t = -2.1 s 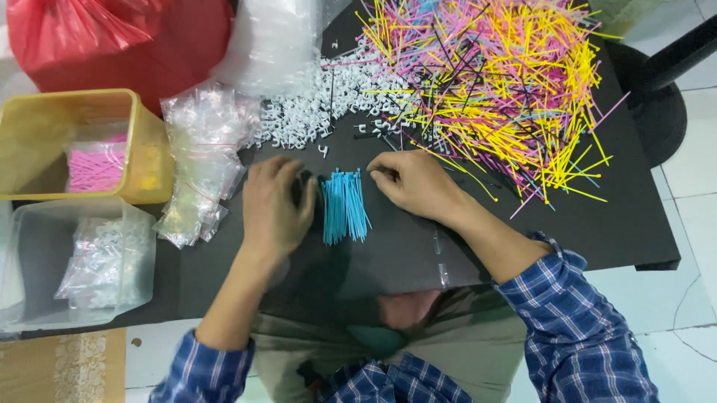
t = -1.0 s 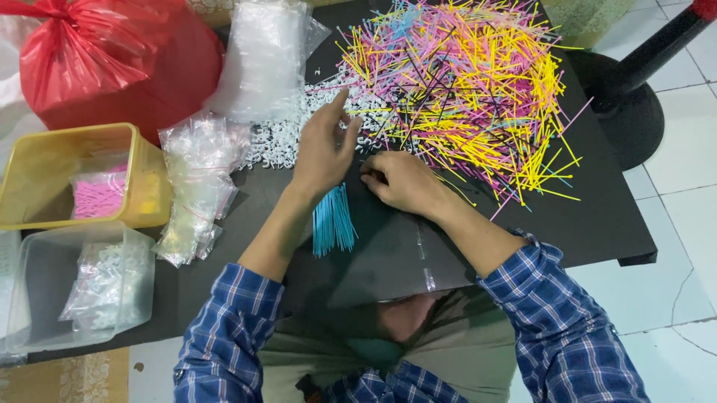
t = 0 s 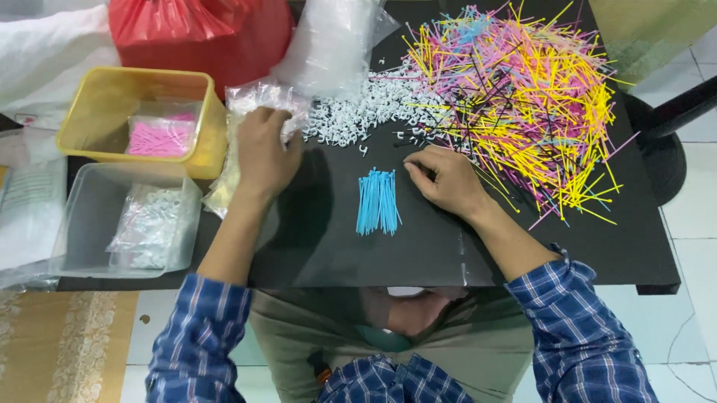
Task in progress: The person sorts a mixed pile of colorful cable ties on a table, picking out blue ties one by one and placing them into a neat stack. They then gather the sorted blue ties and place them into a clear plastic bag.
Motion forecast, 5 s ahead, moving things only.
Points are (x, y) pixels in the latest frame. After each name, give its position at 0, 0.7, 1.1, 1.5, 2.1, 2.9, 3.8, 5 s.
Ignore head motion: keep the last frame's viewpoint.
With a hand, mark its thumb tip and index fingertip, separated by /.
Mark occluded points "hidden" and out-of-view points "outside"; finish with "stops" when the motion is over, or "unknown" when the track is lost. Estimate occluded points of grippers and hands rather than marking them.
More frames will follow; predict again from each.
clear plastic bag: hidden hidden (327, 55) (344, 86) (354, 99) (360, 105) (366, 114) (372, 124)
left hand: (297, 134)/(291, 118) (303, 101)/(304, 98) (320, 84)/(323, 78) (376, 138)/(377, 136) (367, 147)/(370, 144) (366, 148)/(370, 145) (366, 154)/(365, 155) (359, 159)/(362, 156)
right hand: (410, 168)/(407, 165) (406, 167)/(401, 166) (405, 167)/(403, 164) (392, 143)/(395, 131) (384, 153)/(380, 136) (393, 138)/(389, 141) (395, 160)/(392, 155) (376, 207)/(399, 193)

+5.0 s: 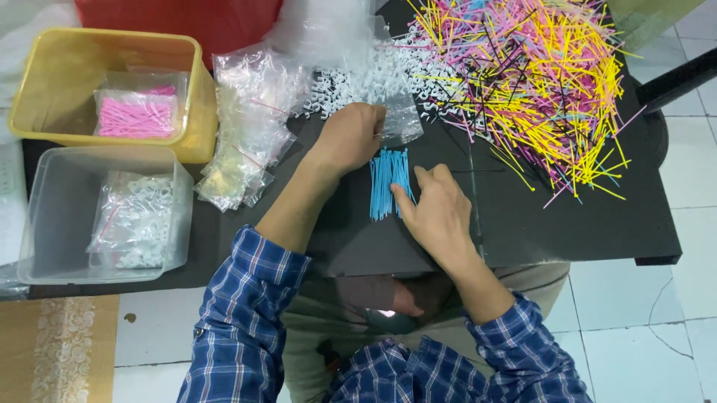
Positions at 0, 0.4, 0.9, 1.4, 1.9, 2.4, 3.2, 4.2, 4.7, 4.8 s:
bunch of blue cable ties: (389, 181) (388, 183) (393, 182) (396, 181) (396, 182) (400, 172) (399, 168) (401, 168) (397, 160) (396, 161)
left hand: (372, 134)/(375, 131) (377, 132)/(378, 136) (379, 128)/(379, 134) (387, 130)/(388, 135) (394, 135)/(396, 135) (393, 136)/(395, 132) (391, 132)/(391, 131) stops
right hand: (396, 187)/(418, 173) (409, 185)/(413, 180) (422, 177)/(423, 178) (420, 154)/(420, 157) (424, 142)/(424, 142) (413, 195)/(424, 184) (424, 185)/(427, 185) (422, 188)/(426, 186) (384, 194)/(405, 181) (394, 191)/(403, 182)

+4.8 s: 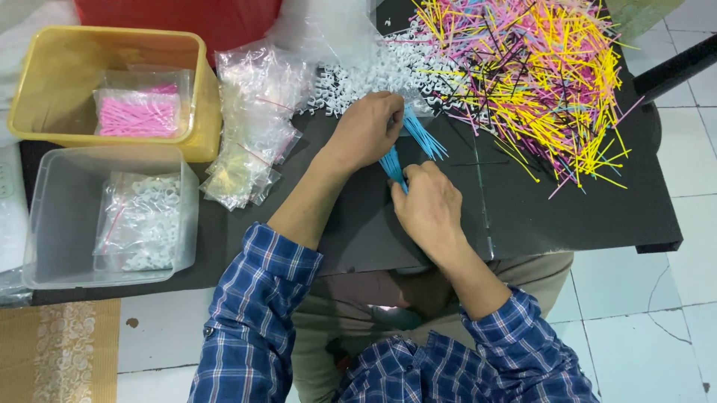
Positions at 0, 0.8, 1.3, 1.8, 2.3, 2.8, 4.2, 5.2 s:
bunch of blue cable ties: (401, 157) (409, 154) (409, 148) (415, 142) (414, 142) (418, 143) (413, 122) (420, 133)
right hand: (400, 187)/(408, 177) (434, 152)/(433, 155) (391, 182)/(413, 168) (408, 180)/(413, 180) (436, 154)/(434, 159) (405, 192)/(425, 173) (409, 146)/(414, 136) (397, 161)/(399, 159)

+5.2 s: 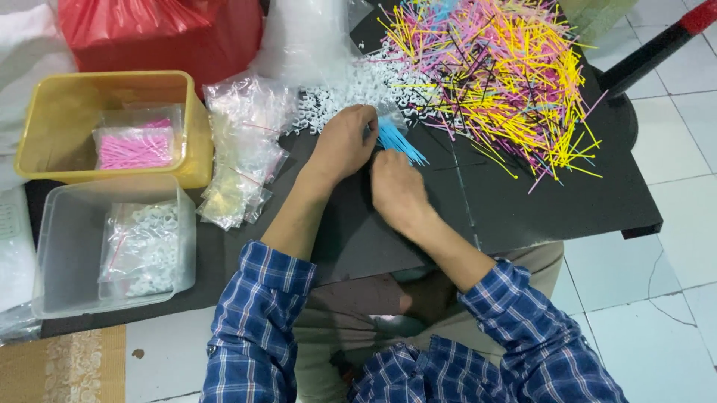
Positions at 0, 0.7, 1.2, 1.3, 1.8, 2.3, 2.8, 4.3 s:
bunch of blue cable ties: (399, 142) (399, 151) (393, 147) (390, 161) (385, 157) (451, 84) (406, 181) (418, 171)
clear plastic bag: (370, 96) (369, 102) (381, 133) (383, 144) (386, 140) (459, 44) (418, 220) (421, 213)
left hand: (372, 132)/(371, 129) (375, 138)/(374, 135) (391, 165)/(387, 162) (388, 180)/(384, 174) (366, 166)/(356, 162) (424, 12)/(415, 7) (388, 206)/(396, 196) (416, 199)/(431, 157)
right hand: (381, 170)/(383, 169) (403, 179)/(424, 155) (410, 171)/(416, 156) (408, 176)/(424, 142) (415, 145)/(408, 143) outside/(518, 20) (456, 244)/(448, 223) (432, 229)/(437, 218)

